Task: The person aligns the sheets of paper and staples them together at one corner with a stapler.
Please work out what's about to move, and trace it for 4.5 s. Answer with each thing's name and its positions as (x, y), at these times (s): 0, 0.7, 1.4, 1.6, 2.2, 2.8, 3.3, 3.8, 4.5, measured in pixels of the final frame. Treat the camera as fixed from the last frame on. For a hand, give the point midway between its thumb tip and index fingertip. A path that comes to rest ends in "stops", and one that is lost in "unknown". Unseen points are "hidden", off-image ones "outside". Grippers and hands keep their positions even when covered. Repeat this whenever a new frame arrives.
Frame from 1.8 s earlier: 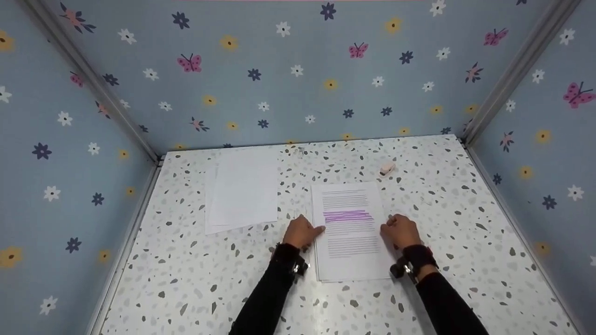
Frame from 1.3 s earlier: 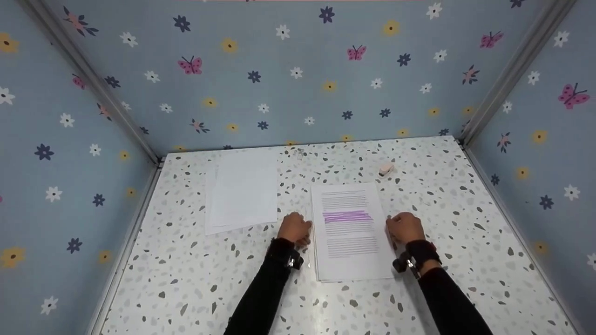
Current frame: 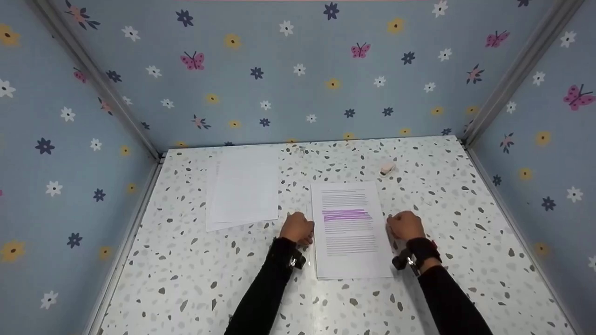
blank white sheet of paper: (245, 186) (245, 186) (245, 186) (245, 186) (245, 186) (248, 188) (267, 201) (275, 205) (276, 205)
left hand: (304, 224) (308, 224) (265, 194) (246, 186) (236, 183) (245, 198) (262, 213) (237, 187) (235, 196)
right hand: (383, 219) (380, 221) (382, 198) (367, 185) (312, 178) (314, 185) (309, 188) (312, 174) (303, 187)

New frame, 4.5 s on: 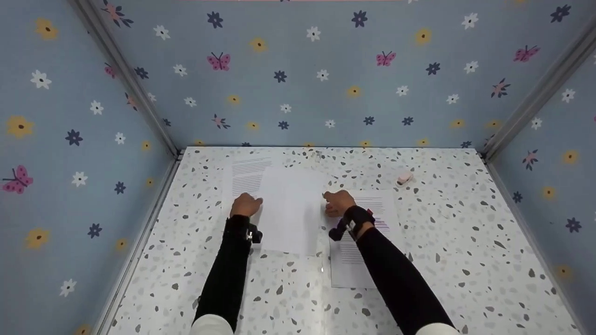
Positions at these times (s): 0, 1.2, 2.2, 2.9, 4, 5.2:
blank white sheet of paper: (292, 208) (288, 211) (302, 193) (338, 180) (371, 210) (369, 233)
left hand: (251, 197) (251, 202) (258, 185) (292, 172) (329, 200) (328, 224)
right hand: (319, 192) (311, 201) (326, 184) (365, 172) (395, 201) (396, 224)

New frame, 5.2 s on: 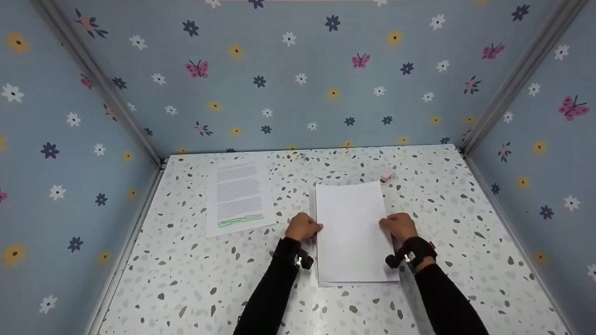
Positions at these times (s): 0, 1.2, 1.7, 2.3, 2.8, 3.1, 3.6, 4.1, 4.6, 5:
left hand: (313, 225) (311, 229) (311, 229) (311, 229) (312, 229) (311, 229) (311, 229) (300, 215) (308, 215) (302, 215)

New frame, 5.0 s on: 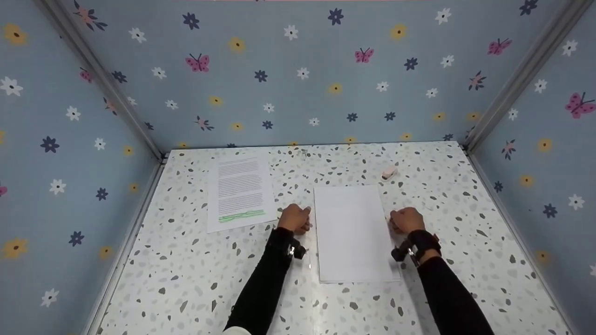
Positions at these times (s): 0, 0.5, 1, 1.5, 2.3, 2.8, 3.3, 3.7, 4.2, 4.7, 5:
printed sheet with green highlighting: (240, 192) (240, 192) (240, 192) (239, 191) (240, 192) (256, 203) (269, 211) stops
left hand: (303, 211) (309, 212) (291, 198) (245, 180) (248, 192) (265, 207) (278, 218) (241, 185) (223, 198) stops
right hand: (385, 214) (380, 214) (384, 209) (382, 197) (379, 199) (372, 199) (367, 199) (361, 179) (316, 177) unknown

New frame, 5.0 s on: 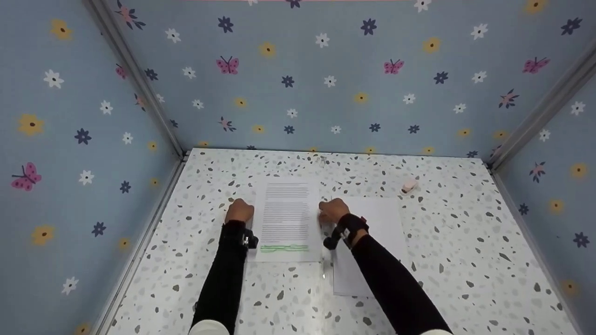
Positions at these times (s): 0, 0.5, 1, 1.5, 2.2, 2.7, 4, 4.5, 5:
printed sheet with green highlighting: (286, 218) (287, 216) (286, 219) (285, 218) (288, 206) (308, 192) (370, 210) (376, 223) (375, 233)
left hand: (241, 204) (246, 207) (247, 208) (246, 208) (248, 197) (267, 180) (323, 198) (333, 212) (332, 222)
right hand: (317, 206) (313, 205) (309, 208) (310, 210) (313, 200) (335, 188) (396, 202) (400, 216) (399, 226)

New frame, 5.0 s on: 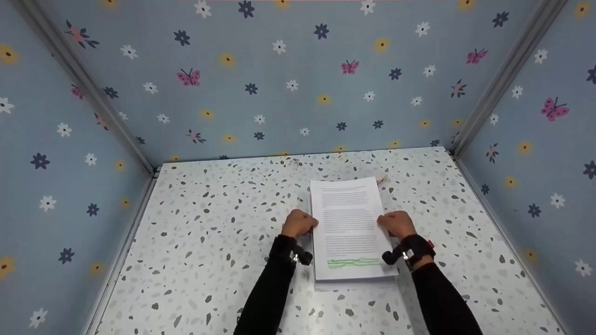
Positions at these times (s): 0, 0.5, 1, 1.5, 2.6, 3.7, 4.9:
printed sheet with green highlighting: (350, 227) (348, 234) stops
left hand: (308, 221) (306, 228) (306, 231) (305, 231) (306, 233) (306, 231) (285, 220)
right hand: (372, 218) (370, 225) (370, 226) (370, 226) (372, 227) (374, 228) (387, 222)

